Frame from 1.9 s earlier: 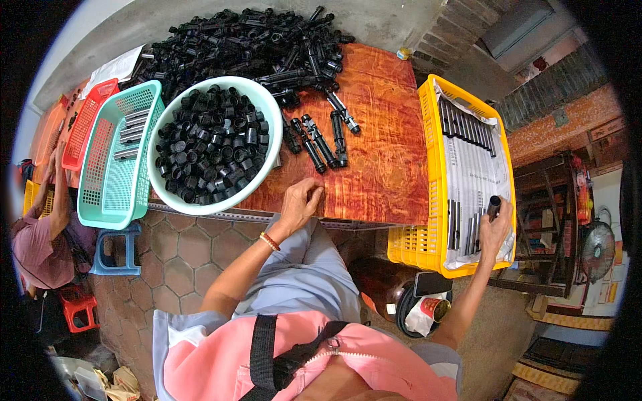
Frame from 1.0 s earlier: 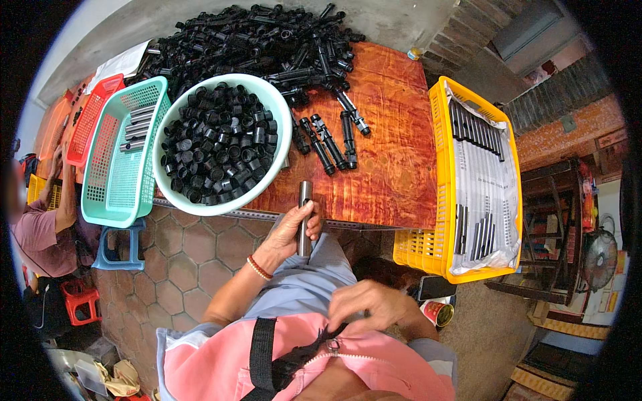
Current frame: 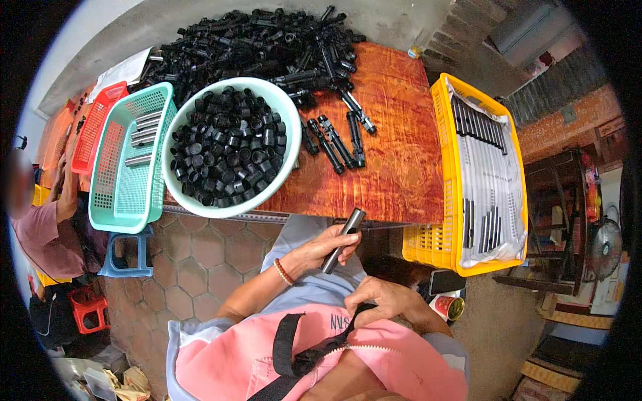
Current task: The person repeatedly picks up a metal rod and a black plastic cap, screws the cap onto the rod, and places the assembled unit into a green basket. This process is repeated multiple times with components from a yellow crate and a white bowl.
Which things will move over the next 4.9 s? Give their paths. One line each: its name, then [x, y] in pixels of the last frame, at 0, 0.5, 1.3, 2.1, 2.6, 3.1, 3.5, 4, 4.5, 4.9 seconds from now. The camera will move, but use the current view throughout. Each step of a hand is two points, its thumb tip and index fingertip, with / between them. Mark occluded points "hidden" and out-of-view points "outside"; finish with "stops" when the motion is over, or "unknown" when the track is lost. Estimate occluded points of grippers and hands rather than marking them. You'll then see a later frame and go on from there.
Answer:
gray metal tube: [343, 241] [347, 295] [353, 283] [318, 235] [318, 222] [340, 229] [336, 228] [332, 196] stops
black plastic insert rod: [357, 110] [357, 110] [357, 110] [357, 110] [384, 119] [370, 238] [362, 228] [380, 244] [361, 240] [360, 238]
left hand: [356, 237]/[356, 241] [351, 320]/[357, 316] [352, 305]/[349, 299] [340, 238]/[338, 239] [338, 219]/[335, 221] [359, 238]/[359, 234] [359, 235]/[355, 227] [346, 175]/[342, 187] [335, 165]/[335, 182] [340, 166]/[339, 183]
right hand: [355, 329]/[353, 319] [374, 339]/[365, 326] [366, 329]/[361, 317] [376, 161]/[377, 158] [399, 136]/[404, 131] [385, 219]/[381, 205] [363, 216]/[353, 214] [383, 234]/[367, 234] [361, 246]/[350, 248] [357, 245]/[349, 247]

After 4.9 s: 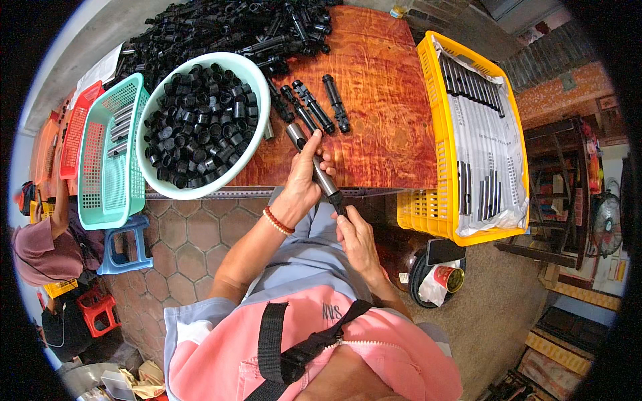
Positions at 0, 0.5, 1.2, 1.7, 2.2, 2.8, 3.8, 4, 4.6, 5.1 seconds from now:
gray metal tube: [313, 160] [326, 170] [324, 174] [321, 177] [320, 168] [296, 165] [283, 154] [317, 162] [332, 181] [308, 166]
black plastic insert rod: [341, 209] [346, 236] [340, 229] [337, 224] [349, 214] [341, 213] [356, 204] [380, 223] [367, 229] [342, 205]
left hand: [317, 131]/[318, 150] [342, 156]/[340, 167] [340, 160]/[337, 176] [338, 166]/[334, 181] [326, 153]/[327, 174] [311, 146]/[303, 170] [295, 133]/[287, 158] [325, 140]/[314, 165] [348, 167]/[334, 190] [319, 146]/[307, 168]
right hand: [342, 215]/[334, 218] [340, 214]/[333, 218] [336, 216]/[330, 222] [336, 220]/[334, 226] [335, 213]/[336, 204] [332, 219]/[348, 217] [384, 217]/[390, 184] [418, 217]/[404, 172] [394, 196]/[380, 159] [359, 206]/[359, 196]

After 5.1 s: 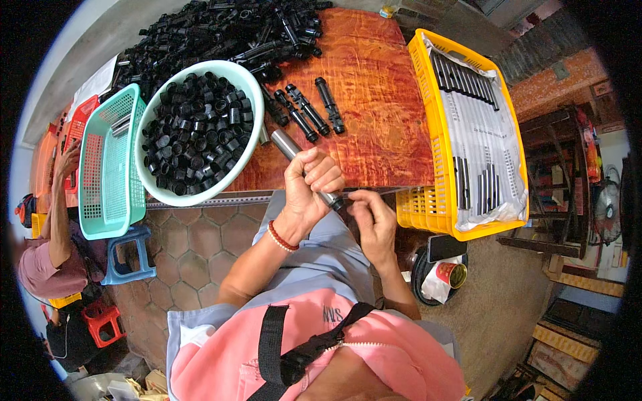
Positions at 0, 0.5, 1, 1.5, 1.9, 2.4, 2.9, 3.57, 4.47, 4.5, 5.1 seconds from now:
gray metal tube: [303, 167] [305, 170] [305, 174] [304, 178] [296, 179] [290, 149] [311, 146] [310, 147] [335, 163] stops
black plastic insert rod: [337, 204] [339, 209] [336, 212] [336, 219] [328, 219] hidden hidden hidden hidden hidden hidden
black plastic cap: hidden hidden hidden hidden hidden hidden hidden hidden [369, 141] [370, 143] [343, 157]
left hand: [313, 148]/[302, 170] [317, 155]/[305, 178] [314, 159]/[305, 179] [319, 168]/[309, 190] [310, 169]/[301, 191] [313, 146]/[301, 159] [326, 146]/[315, 149] [323, 148]/[307, 150] [348, 164]/[342, 164] [348, 164]/[342, 164] [355, 169]/[351, 158]
right hand: [356, 204]/[355, 195] [326, 216]/[344, 213] [324, 216]/[343, 216] [324, 224]/[343, 222] [316, 225]/[335, 223] [343, 199]/[348, 195] [322, 155]/[323, 154] [227, 143]/[227, 134] [359, 147]/[371, 124] [360, 148]/[373, 126] [336, 170]/[334, 150]

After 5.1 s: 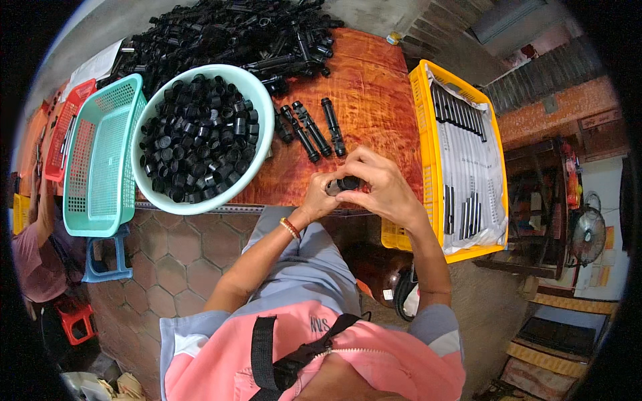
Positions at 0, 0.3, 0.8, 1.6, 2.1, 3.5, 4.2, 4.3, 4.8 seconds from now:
gray metal tube: [337, 186] [335, 188] [337, 186] hidden hidden hidden [349, 187] [350, 185] [321, 179]
black plastic cap: [351, 182] [345, 185] [349, 182] hidden hidden hidden hidden [356, 183] [327, 169]
left hand: [353, 192]/[350, 181] [354, 192]/[351, 178] [355, 191]/[354, 177] [349, 193]/[349, 177] [351, 198]/[352, 179] [368, 197]/[366, 186] [360, 191]/[358, 177] [356, 195]/[355, 183] [356, 201]/[355, 189]
right hand: [343, 195]/[343, 176] [348, 197]/[338, 175] [348, 196]/[343, 174] [289, 174]/[308, 170] [287, 178]/[312, 175] [297, 172]/[308, 163] [311, 144]/[314, 157] [318, 132]/[316, 148] [291, 182]/[310, 172]

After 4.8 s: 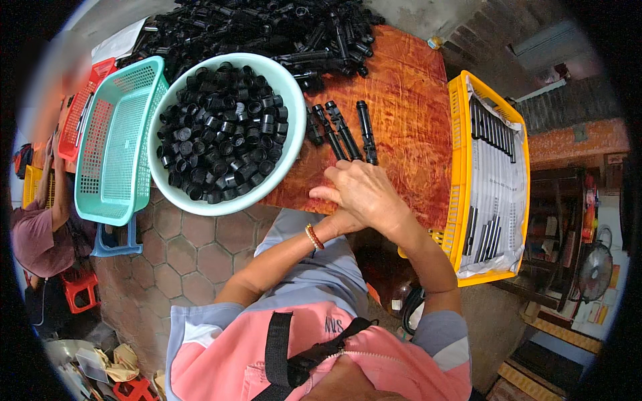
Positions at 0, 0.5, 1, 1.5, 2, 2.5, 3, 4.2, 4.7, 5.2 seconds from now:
gray metal tube: [349, 187] [311, 178] [260, 167] [129, 133] hidden hidden hidden hidden hidden hidden
black plastic cap: [356, 177] [317, 156] [263, 128] [129, 106] hidden hidden hidden hidden hidden hidden
black plastic insert rod: [366, 131] [366, 131] [366, 131] [366, 131] [366, 131] [366, 131] [366, 131] [382, 206] [328, 205] [337, 210]
left hand: [381, 212]/[382, 200] [384, 201]/[382, 190] [284, 189]/[274, 183] [134, 139]/[130, 140] [137, 131]/[135, 122] [116, 197]/[109, 202] [104, 199]/[108, 204] [340, 229]/[341, 189] [341, 214]/[335, 224] [346, 220]/[339, 226]
right hand: [319, 190]/[340, 180] [330, 174]/[347, 162] [401, 176]/[398, 169] [388, 185]/[395, 176] [388, 184]/[394, 176] [389, 185]/[395, 178] [387, 186]/[393, 178] [392, 209]/[387, 198] [481, 224]/[484, 219] [467, 235]/[476, 226]

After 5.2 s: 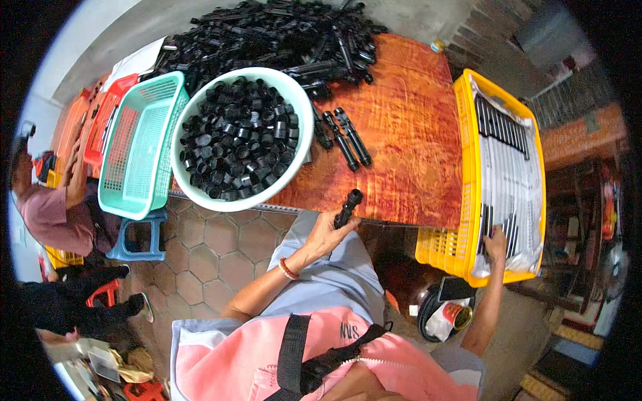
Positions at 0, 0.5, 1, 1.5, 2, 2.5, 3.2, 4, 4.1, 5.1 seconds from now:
black plastic insert rod: [347, 210] [344, 213] [359, 222] [371, 220] [368, 214] [371, 217] [413, 229] [377, 248] [374, 248] [362, 243]
gray metal tube: [488, 227] [483, 226] [386, 223] [387, 223] [389, 224] [367, 235] [345, 205] [337, 190] [340, 190] [343, 195]
left hand: [357, 221]/[352, 227] [364, 219]/[365, 228] [376, 247]/[375, 242] [379, 238]/[373, 237] [379, 244]/[375, 230] [370, 244]/[370, 238] [351, 221]/[362, 208] [336, 186]/[351, 195] [339, 186]/[353, 193] [351, 190]/[352, 193]
right hand: [485, 237]/[494, 228] [479, 246]/[479, 227] [397, 234]/[399, 201] [375, 214]/[383, 201] [375, 197]/[375, 192] [390, 189]/[381, 188] [418, 213]/[412, 190] [375, 228]/[371, 218] [375, 229]/[372, 220] [361, 244]/[353, 244]

